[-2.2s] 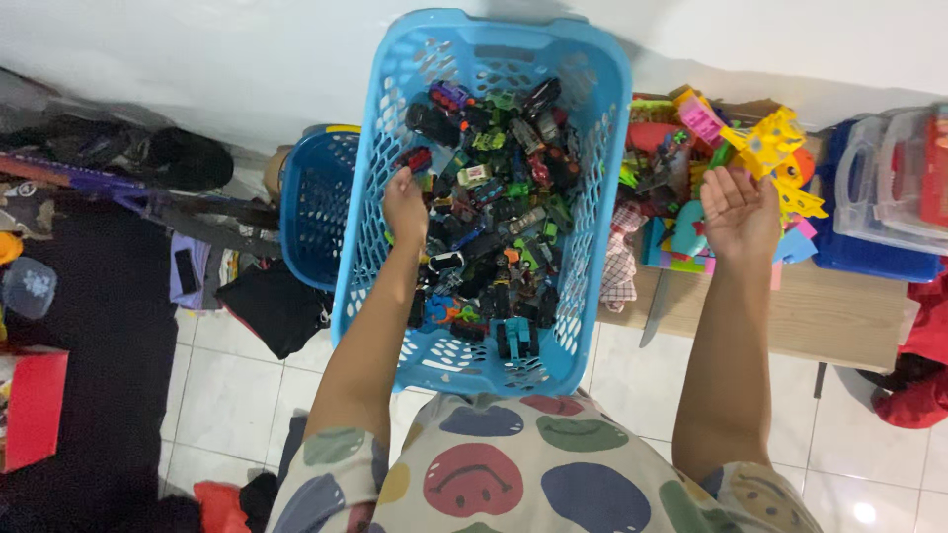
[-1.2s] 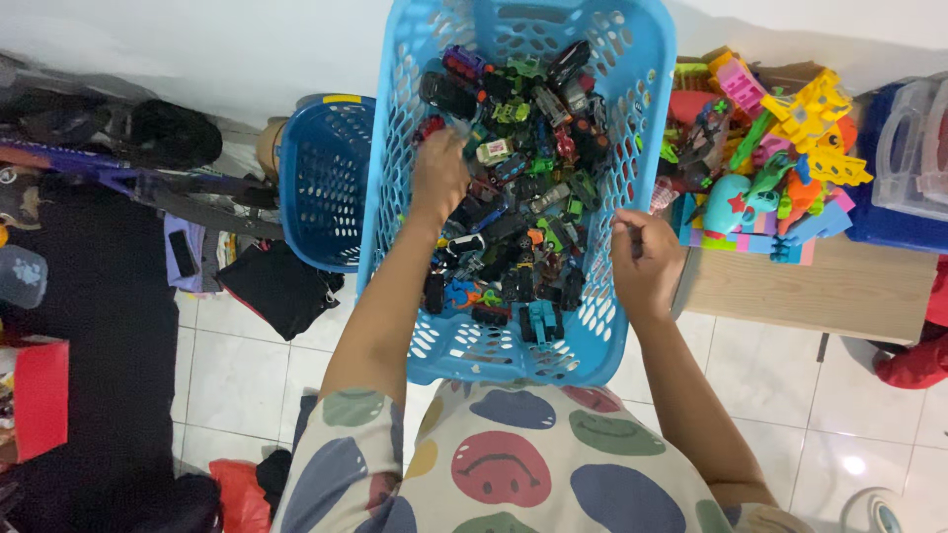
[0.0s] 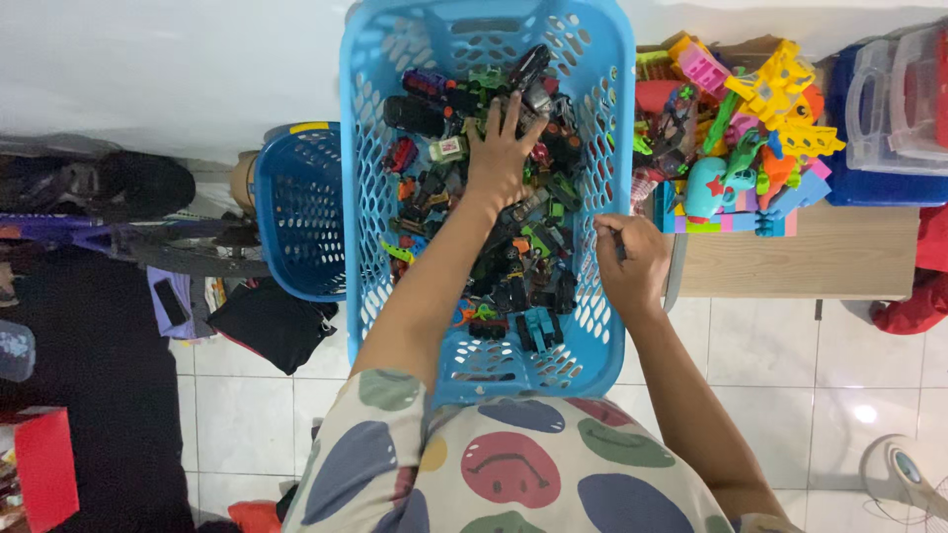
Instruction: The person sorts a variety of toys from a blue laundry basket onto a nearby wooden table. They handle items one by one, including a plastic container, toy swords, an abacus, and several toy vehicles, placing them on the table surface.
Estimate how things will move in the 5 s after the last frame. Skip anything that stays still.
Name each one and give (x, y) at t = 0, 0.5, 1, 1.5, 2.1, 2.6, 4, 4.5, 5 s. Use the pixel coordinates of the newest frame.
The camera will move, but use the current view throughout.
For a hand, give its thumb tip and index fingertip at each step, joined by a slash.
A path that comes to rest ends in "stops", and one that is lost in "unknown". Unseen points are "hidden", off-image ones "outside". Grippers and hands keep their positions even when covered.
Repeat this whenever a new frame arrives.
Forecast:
blue rectangular block: hidden hidden hidden hidden (530, 155) (530, 155) hidden (546, 154) (688, 126)
left hand: (524, 180)/(545, 115) (495, 164)/(498, 120) (414, 149)/(420, 142) (515, 157)/(507, 143) (510, 168)/(508, 139) (503, 163)/(501, 157) (535, 179)/(527, 137) (510, 136)/(509, 112) (489, 174)/(490, 163)
right hand: (603, 229)/(599, 222) (602, 227)/(600, 221) (595, 224)/(593, 220) (601, 226)/(598, 220) (604, 225)/(602, 219) (602, 229)/(600, 221) (708, 171)/(727, 155) (623, 179)/(636, 140) (684, 143)/(694, 118)

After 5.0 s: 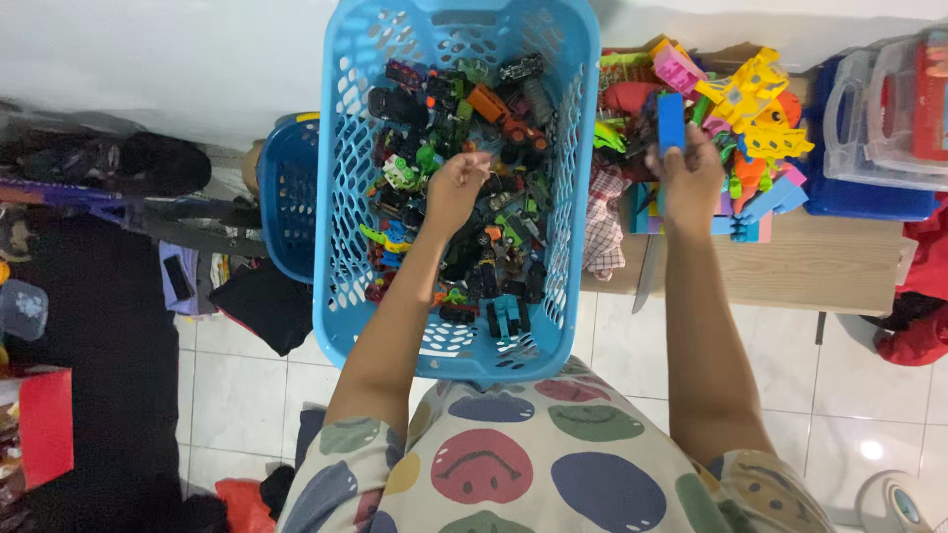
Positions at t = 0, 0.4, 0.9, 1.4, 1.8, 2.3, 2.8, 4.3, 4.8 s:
blue rectangular block: (671, 123) (689, 115) stops
blue and orange plastic toy: (436, 298) (436, 298) (436, 298) (436, 298) (453, 301) (522, 218) (754, 116) (722, 102) (722, 102)
gray toy car: hidden hidden hidden hidden hidden hidden hidden (456, 206) (486, 222)
left hand: (485, 167)/(487, 157) (461, 198)/(466, 186) (436, 269)/(425, 263) (453, 290)/(444, 269) (448, 299)/(453, 283) (451, 267)/(457, 258) (463, 246)/(466, 235) (459, 222)/(465, 196) (476, 233)/(489, 203)
right hand: (673, 144)/(683, 120) (672, 172)/(703, 139) (640, 191)/(659, 164) (522, 243)/(526, 212) (471, 325)/(463, 294) (553, 237)/(547, 228) (746, 155)/(755, 150) (673, 185)/(704, 162) (514, 225)/(520, 188)

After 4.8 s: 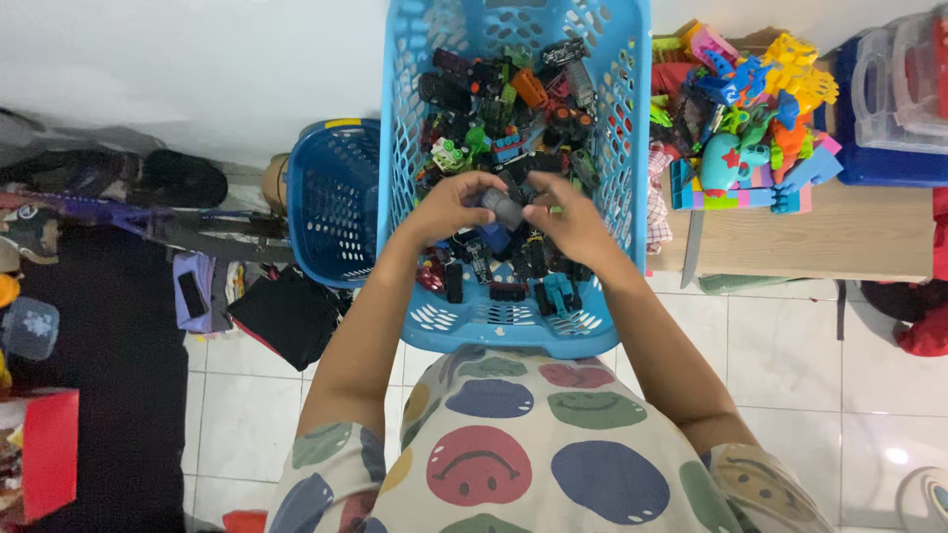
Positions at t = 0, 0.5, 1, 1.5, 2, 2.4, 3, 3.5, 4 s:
gray toy car: (502, 207) (553, 211) (648, 220) (804, 243) (818, 221) (816, 212) (829, 212) stops
blue toy car: (493, 235) (532, 238) (640, 225) (828, 225) (829, 213) (829, 208) (810, 207) stops
left hand: (490, 221)/(503, 191) (515, 221)/(542, 184) (600, 207)/(622, 183) (656, 231)/(667, 201) (654, 233)/(660, 210) (623, 203)/(629, 186) (461, 186)/(461, 178) (497, 194)/(500, 156) (513, 196)/(524, 148)
right hand: (529, 212)/(534, 175) (557, 213)/(546, 193) (590, 248)/(637, 197) (739, 250)/(775, 234) (764, 229)/(829, 213) (762, 232)/(834, 209) (776, 218)/(844, 207) (706, 209)/(776, 193) (581, 218)/(621, 160)

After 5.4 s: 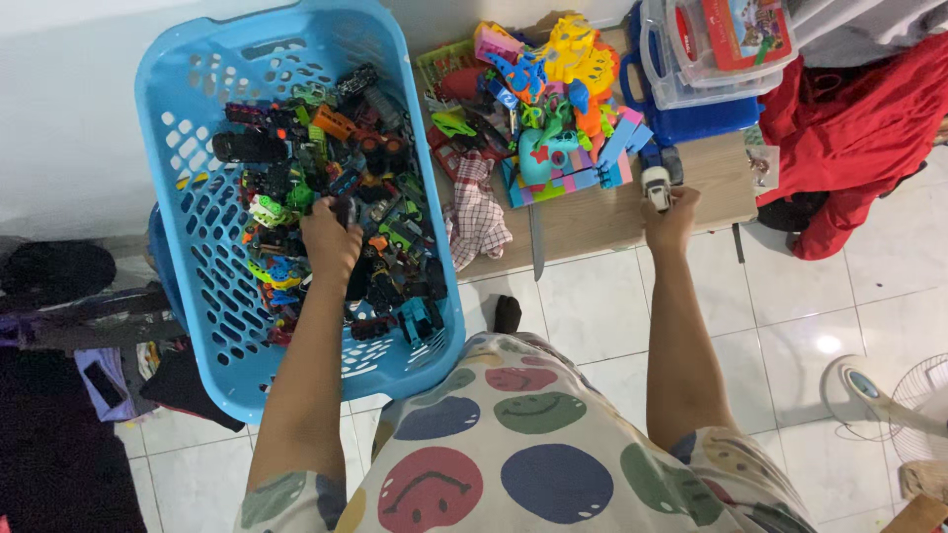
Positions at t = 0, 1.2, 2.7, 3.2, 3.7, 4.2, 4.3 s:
white toy car: (656, 188) (641, 171) stops
gray-green toy car: (344, 212) (407, 221) (709, 167) (701, 158) stops
lime green toy truck: hidden hidden hidden (395, 217) (490, 222) (570, 216) (586, 223)
dark blue toy car: hidden hidden hidden hidden hidden (597, 243) (613, 227)
left hand: (355, 224)/(330, 201) (389, 224)/(401, 217) (417, 248)/(425, 216) (403, 226)/(392, 197) (509, 245)/(518, 232) (571, 246)/(578, 191) (589, 251)/(598, 190)
right hand: (645, 202)/(675, 190) (492, 205)/(521, 148) (706, 173)/(718, 162) (703, 151)/(732, 140) (492, 239)/(477, 196) (599, 211)/(579, 214) (597, 220)/(589, 209)

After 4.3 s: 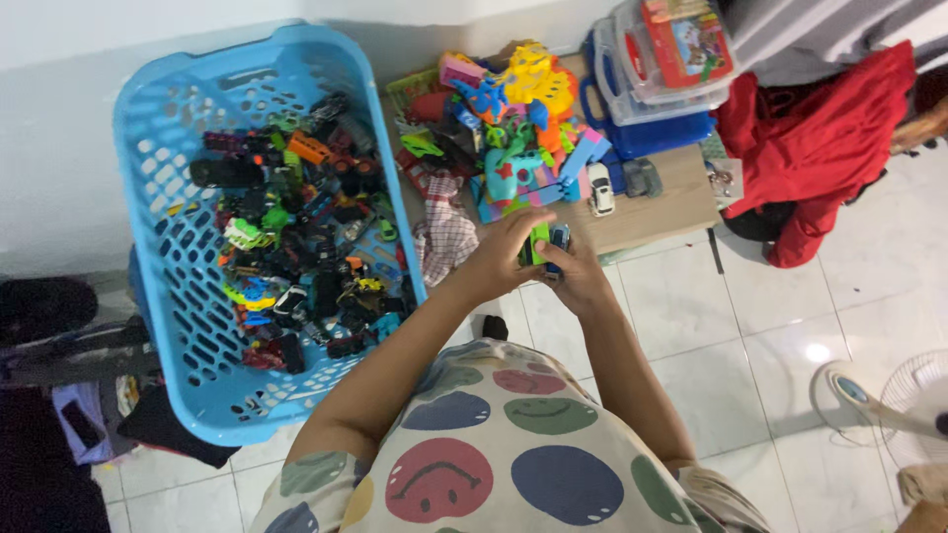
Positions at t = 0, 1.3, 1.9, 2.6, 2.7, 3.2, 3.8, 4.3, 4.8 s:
lime green toy truck: (539, 244) (659, 165) stops
dark blue toy car: (557, 247) (683, 169) (676, 168) stops
gray and orange toy piece: hidden hidden (357, 278) (362, 243) (378, 234) (445, 167) hidden hidden hidden
small dark red toy car: hidden hidden hidden hidden hidden hidden hidden (344, 250) (372, 243)
left hand: (543, 272)/(545, 213) (326, 294)/(314, 271) (361, 293)/(355, 265) (382, 268)/(358, 221) (374, 270)/(345, 222) (374, 279)/(361, 232) (399, 279)/(414, 252) (368, 269)/(361, 249) (406, 252)/(401, 255)
right hand: (551, 241)/(544, 231) (688, 147)/(691, 157) (689, 161)/(697, 157) (377, 261)/(370, 226) (394, 248)/(391, 219) (445, 185)/(456, 168) (457, 222)/(470, 196) (468, 226)/(478, 203) (396, 273)/(394, 231)

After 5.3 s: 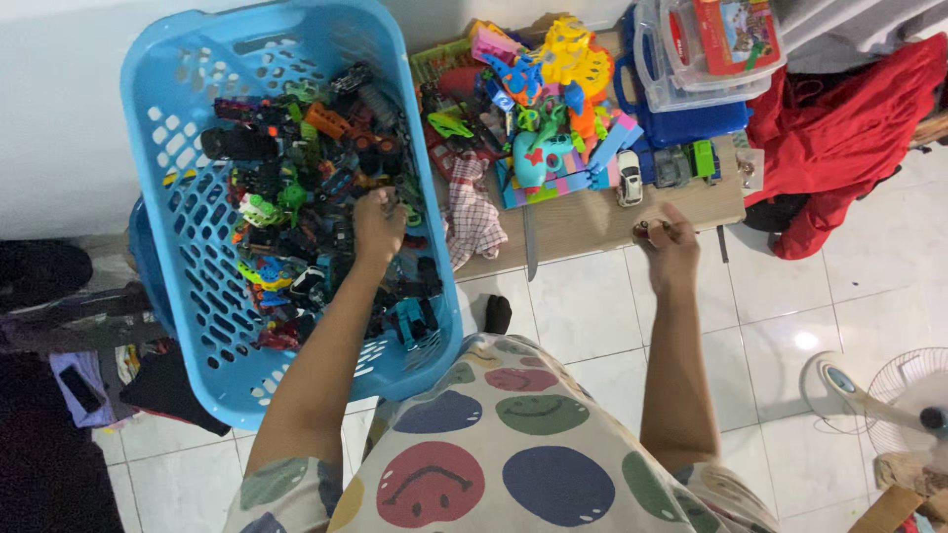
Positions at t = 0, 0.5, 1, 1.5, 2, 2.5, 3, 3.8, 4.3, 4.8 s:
small dark red toy car: (644, 228) (744, 172) (732, 153) stops
dark green toy car: hidden hidden (401, 201) (382, 215) (467, 219) (606, 204) (653, 200) stops
light green toy sports car: (408, 218) (408, 218) (408, 218) (408, 218) (409, 215) (410, 212) (410, 210) (472, 221) (685, 202) (687, 194)
left hand: (402, 203)/(392, 189) (399, 208)/(399, 177) (411, 216)/(405, 186) (365, 220)/(367, 201) (419, 207)/(436, 188) (440, 224)/(414, 180) (417, 220)/(410, 198) (449, 194)/(461, 188) (417, 248)/(412, 221) (411, 287)/(410, 250)
right hand: (653, 224)/(661, 211) (732, 178)/(740, 167) (731, 152)/(746, 136) (640, 155)/(655, 139) (468, 245)/(474, 204) (600, 215)/(612, 200) (649, 206)/(666, 198) (485, 238)/(479, 210) (684, 217)/(693, 204) (683, 215)/(693, 200)

